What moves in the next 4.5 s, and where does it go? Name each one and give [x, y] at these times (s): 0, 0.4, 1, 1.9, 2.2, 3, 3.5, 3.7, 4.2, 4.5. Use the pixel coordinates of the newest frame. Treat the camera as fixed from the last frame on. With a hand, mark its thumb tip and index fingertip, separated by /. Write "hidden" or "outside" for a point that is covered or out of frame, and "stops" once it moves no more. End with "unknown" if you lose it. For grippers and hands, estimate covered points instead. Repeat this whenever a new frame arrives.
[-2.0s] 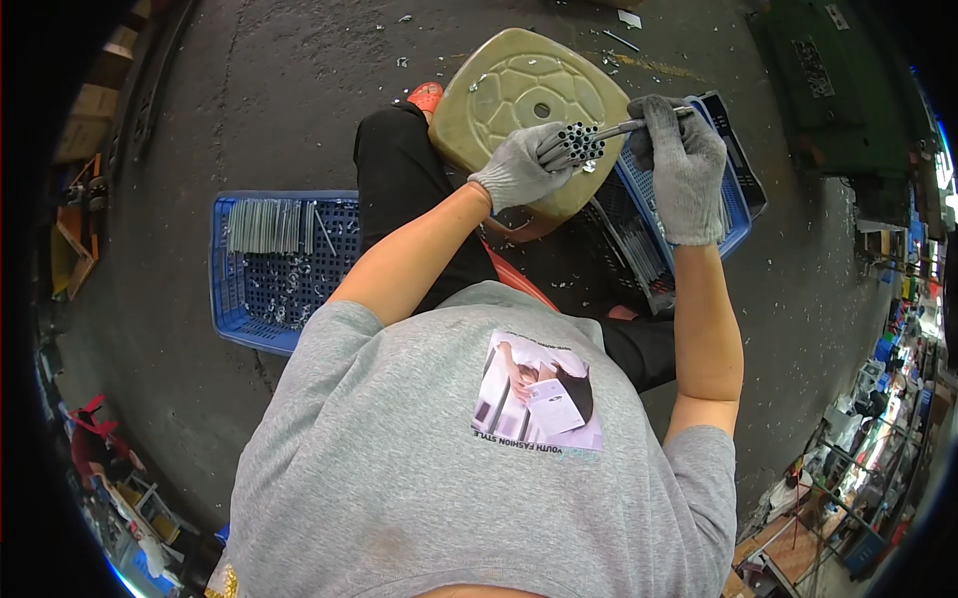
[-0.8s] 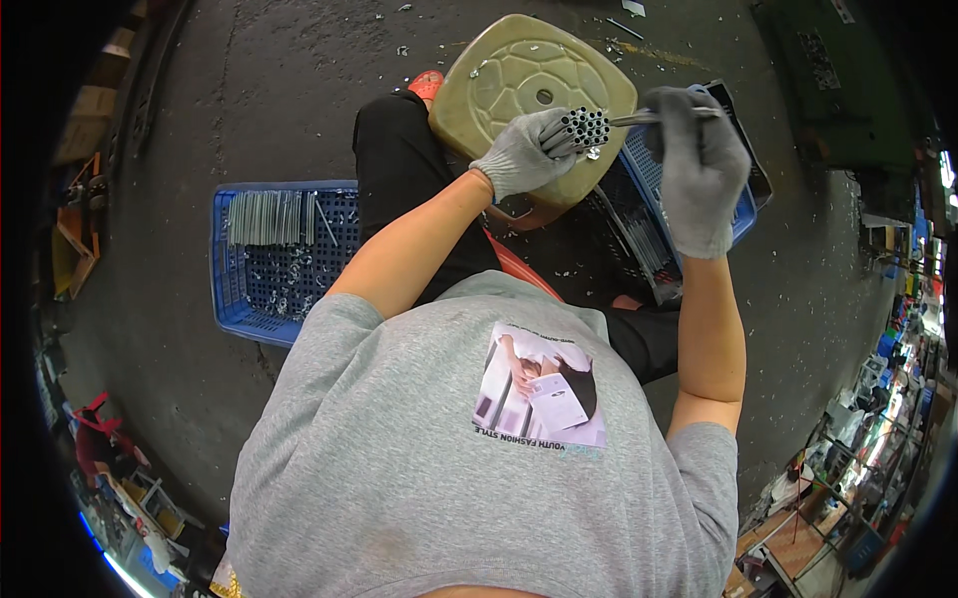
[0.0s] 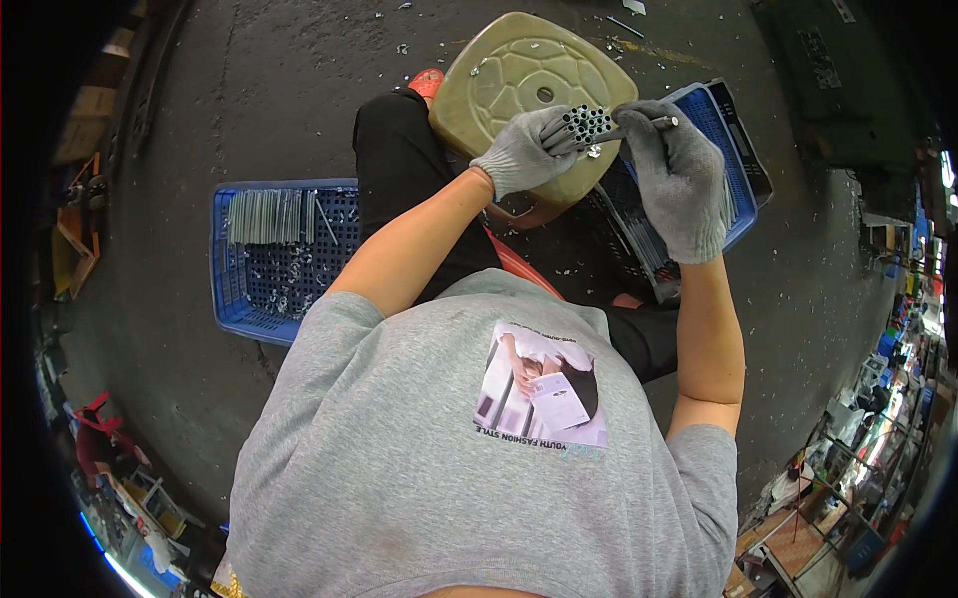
bundle of silver metal tubes: [579, 127] [579, 128] [572, 127] [555, 125] [552, 125] [500, 102] [477, 129] [495, 154] [539, 134] [544, 127]
slim metal deburring tool: [635, 130] [646, 133] [612, 125] [619, 129] [618, 130] hidden hidden hidden hidden hidden
small bundle of silver metal tubes: hidden hidden hidden [592, 127] [597, 129] [633, 126] [697, 205] [700, 225] [711, 205] hidden
left hand: [579, 155]/[586, 135] [573, 153]/[582, 132] [569, 156]/[569, 137] [568, 163]/[574, 138] [568, 163]/[575, 140] [542, 137]/[547, 130] [526, 147]/[527, 142] [530, 166]/[536, 154] [560, 145]/[562, 140] [560, 146]/[565, 138]
right hand: [639, 122]/[624, 118] [624, 142]/[628, 106] [591, 145]/[588, 102] [589, 147]/[584, 112] [590, 149]/[583, 118] [605, 112]/[624, 108] [697, 217]/[698, 215] [695, 229]/[698, 228] [714, 216]/[719, 219] [708, 172]/[707, 168]

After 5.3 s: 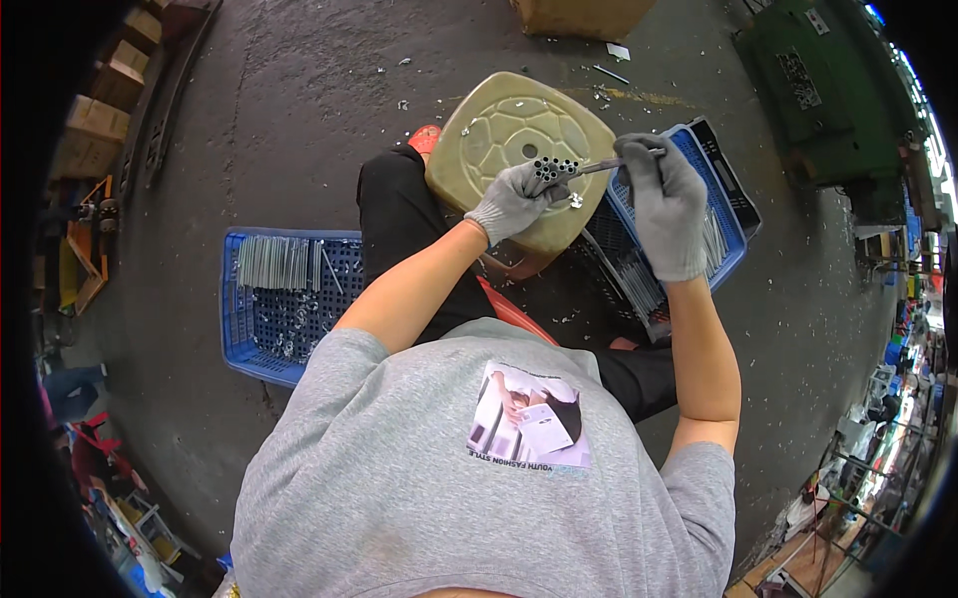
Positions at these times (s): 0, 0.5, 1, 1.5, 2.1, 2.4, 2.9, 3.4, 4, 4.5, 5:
bundle of silver metal tubes: [551, 173] [557, 174] [560, 176] [566, 177] stops
slim metal deburring tool: [614, 163] [627, 152] [620, 150] [613, 155] [618, 152] [593, 156] [619, 160] [629, 157] [598, 162] [615, 151] [609, 147]
right hand: [634, 149]/[619, 145] [640, 143]/[628, 143] [629, 137]/[618, 137] [616, 148]/[615, 141] [630, 138]/[623, 137] [606, 144]/[596, 141] [635, 146]/[626, 146] [629, 142]/[620, 139] [597, 150]/[592, 144] [626, 140]/[615, 136] [619, 133]/[606, 130]

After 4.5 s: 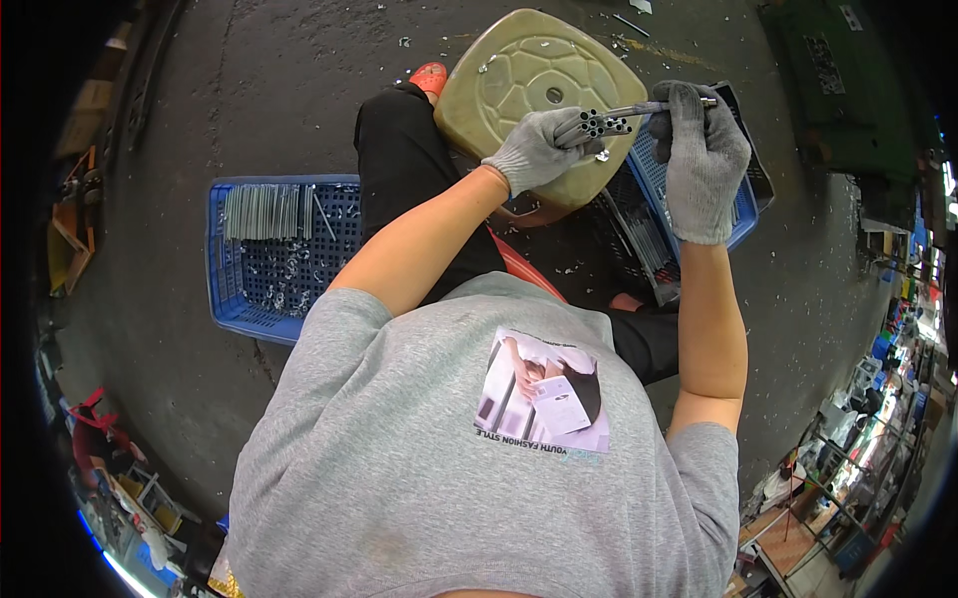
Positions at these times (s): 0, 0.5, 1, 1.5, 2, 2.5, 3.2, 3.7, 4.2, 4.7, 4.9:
bundle of silver metal tubes: [594, 127] [595, 128] [593, 129] [594, 128] [595, 129] [594, 128] [595, 127] [596, 129] [595, 129] [589, 133] [614, 137]
slim metal deburring tool: [659, 108] [658, 103] [627, 105] [652, 114] [645, 117] [663, 129] [663, 132] [653, 134] [659, 125] [628, 123] hidden
right hand: [673, 97]/[659, 91] [672, 89]/[655, 84] [632, 92]/[624, 87] [665, 102]/[650, 99] [648, 108]/[638, 102] [676, 117]/[668, 113] [674, 123]/[664, 114] [661, 121]/[649, 113] [664, 116]/[658, 111] [639, 112]/[630, 107] [666, 116]/[662, 98]

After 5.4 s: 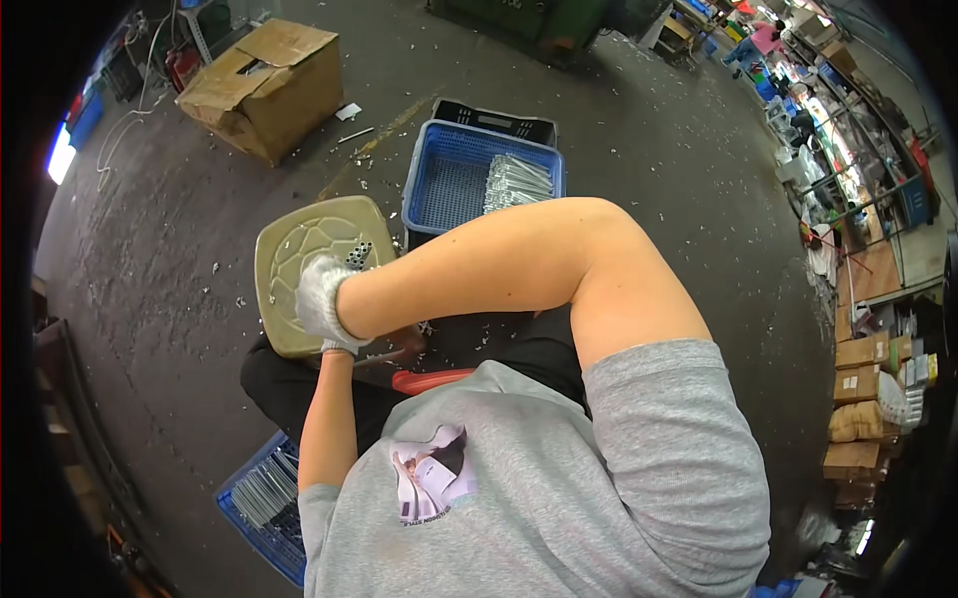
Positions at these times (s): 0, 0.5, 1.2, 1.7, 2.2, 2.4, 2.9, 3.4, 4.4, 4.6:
bundle of silver metal tubes: [358, 256] [359, 242] [309, 278] [337, 281] [335, 294] [337, 294] [339, 296] [394, 269] [457, 217] [442, 207]
slim metal deburring tool: hidden hidden [349, 255] [361, 245] [378, 233] [373, 215] [353, 254] hidden hidden hidden
left hand: [336, 283]/[337, 271] [341, 272]/[341, 268] [342, 277]/[338, 270] [356, 289]/[355, 272] [356, 297]/[356, 277] [359, 294]/[358, 275] [360, 296]/[360, 280] [401, 282]/[410, 267] [374, 243]/[375, 215] [370, 253]/[373, 224]
right hand: [329, 293]/[328, 276] [355, 262]/[361, 250] [366, 284]/[363, 275] [375, 294]/[375, 289] [370, 229]/[367, 234] [375, 192]/[369, 210] [345, 243]/[344, 240] [399, 264]/[391, 242] [472, 204]/[467, 210] [462, 201]/[458, 206]

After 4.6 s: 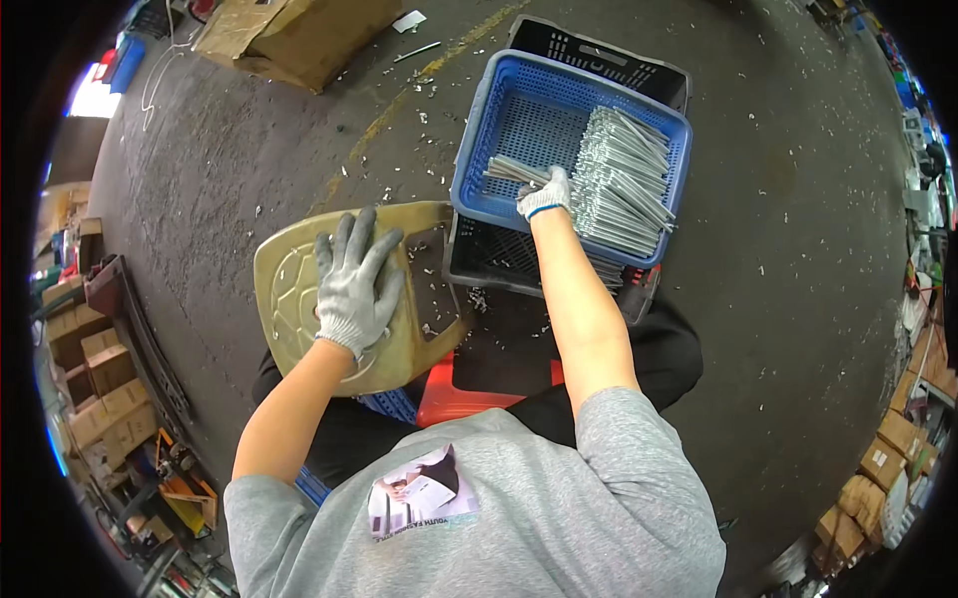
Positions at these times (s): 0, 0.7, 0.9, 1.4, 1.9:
bundle of silver metal tubes: [519, 172] [535, 144] [520, 147] [526, 188] [526, 188]
right hand: [549, 164]/[543, 169] [531, 152]/[537, 149] [519, 158]/[521, 153] [556, 179]/[557, 163] [631, 212]/[644, 205]

